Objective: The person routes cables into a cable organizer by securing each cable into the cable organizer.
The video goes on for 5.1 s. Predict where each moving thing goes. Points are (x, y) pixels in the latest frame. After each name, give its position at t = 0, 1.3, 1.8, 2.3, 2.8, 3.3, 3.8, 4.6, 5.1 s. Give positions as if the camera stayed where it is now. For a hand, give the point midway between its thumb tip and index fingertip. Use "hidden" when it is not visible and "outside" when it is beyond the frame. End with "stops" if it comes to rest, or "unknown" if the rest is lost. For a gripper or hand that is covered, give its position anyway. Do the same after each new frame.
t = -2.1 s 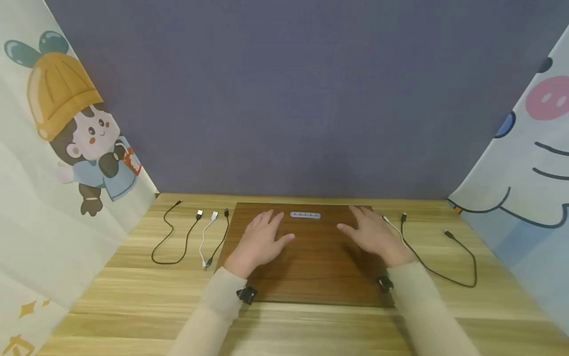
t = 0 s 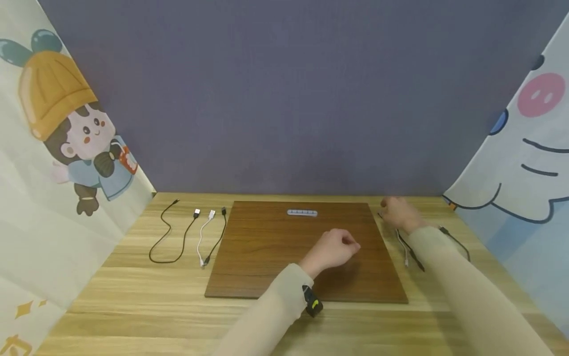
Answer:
short white USB cable: (404, 247) (391, 243) (383, 245) (371, 237) (363, 236) (355, 236) (343, 232) (330, 230) (320, 223)
left hand: (362, 249) (379, 255) (383, 253) (377, 248) (370, 237) (357, 245) (342, 252) (325, 253) (316, 248)
right hand: (386, 209) (387, 216) (374, 215) (363, 214) (361, 211) (359, 206) (353, 205) (334, 201) (323, 196)

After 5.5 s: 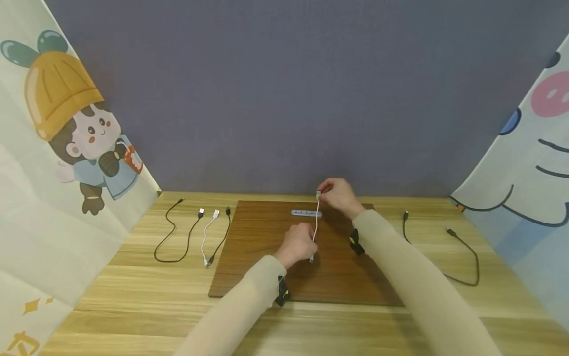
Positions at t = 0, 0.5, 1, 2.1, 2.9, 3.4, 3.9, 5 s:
right hand: (321, 195) (318, 199) (315, 201) (315, 204) (315, 204) (316, 204) (317, 207) (330, 203)

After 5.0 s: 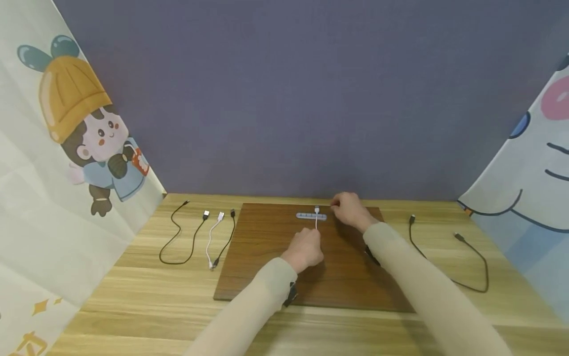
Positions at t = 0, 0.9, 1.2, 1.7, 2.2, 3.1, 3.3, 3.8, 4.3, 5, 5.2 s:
long black USB cable: (460, 284) (460, 284) (460, 284) (460, 284) (443, 275) (437, 274) (438, 274) (438, 277) (432, 276) (412, 278) (407, 278)
right hand: (334, 206) (374, 205) (386, 205) (403, 200) (418, 207) (411, 219) (410, 218) (401, 213) (386, 210) (362, 213) (357, 213)

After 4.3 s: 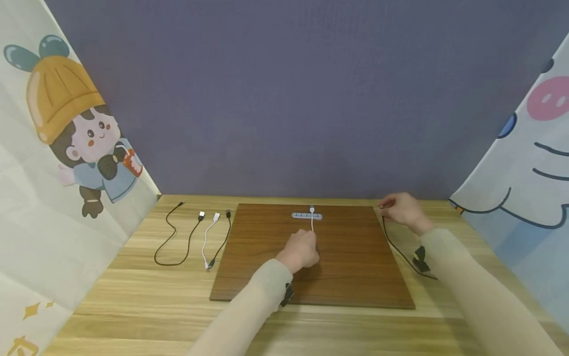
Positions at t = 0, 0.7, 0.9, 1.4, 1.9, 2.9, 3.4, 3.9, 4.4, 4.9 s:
long black USB cable: (429, 276) (409, 278) (404, 278) (392, 278) (384, 279) (364, 282) (361, 280) stops
left hand: (315, 257) (315, 256) (315, 255) (337, 246) (346, 250) (330, 248) stops
right hand: (383, 209) (359, 213) (354, 213) (341, 210) (333, 204) (328, 198) (326, 198) (323, 201) stops

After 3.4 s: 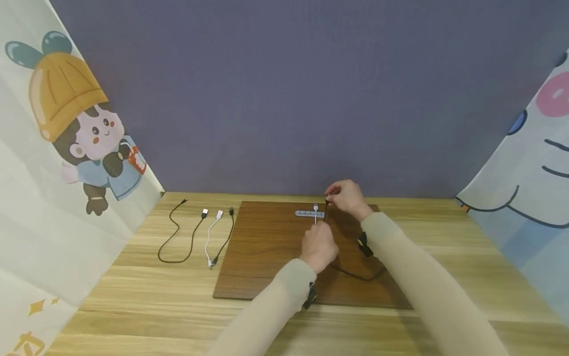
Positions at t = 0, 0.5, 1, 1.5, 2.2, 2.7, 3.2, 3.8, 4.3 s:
right hand: (330, 196) (327, 200) (325, 202) (324, 203) (326, 203) (325, 204) stops

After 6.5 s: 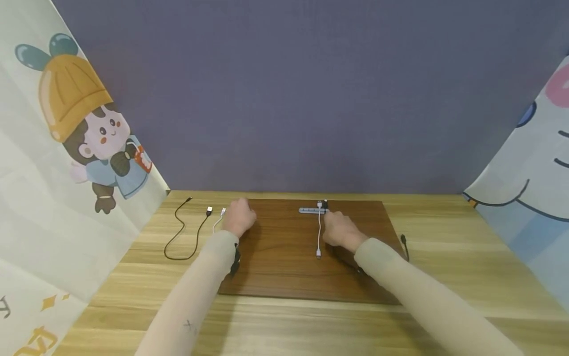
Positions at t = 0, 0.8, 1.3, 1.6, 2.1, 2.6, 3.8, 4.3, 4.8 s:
short black USB cable: hidden hidden hidden (232, 233) (234, 232) (240, 233) (290, 237) (304, 230) (304, 233)
left hand: (249, 214) (239, 211) (239, 212) (238, 211) (247, 207) (258, 205) (303, 204) (310, 195) (308, 194)
right hand: (333, 236) (331, 237) (331, 238) (331, 238) (334, 237) (331, 236) (296, 238) (304, 235) (306, 248)

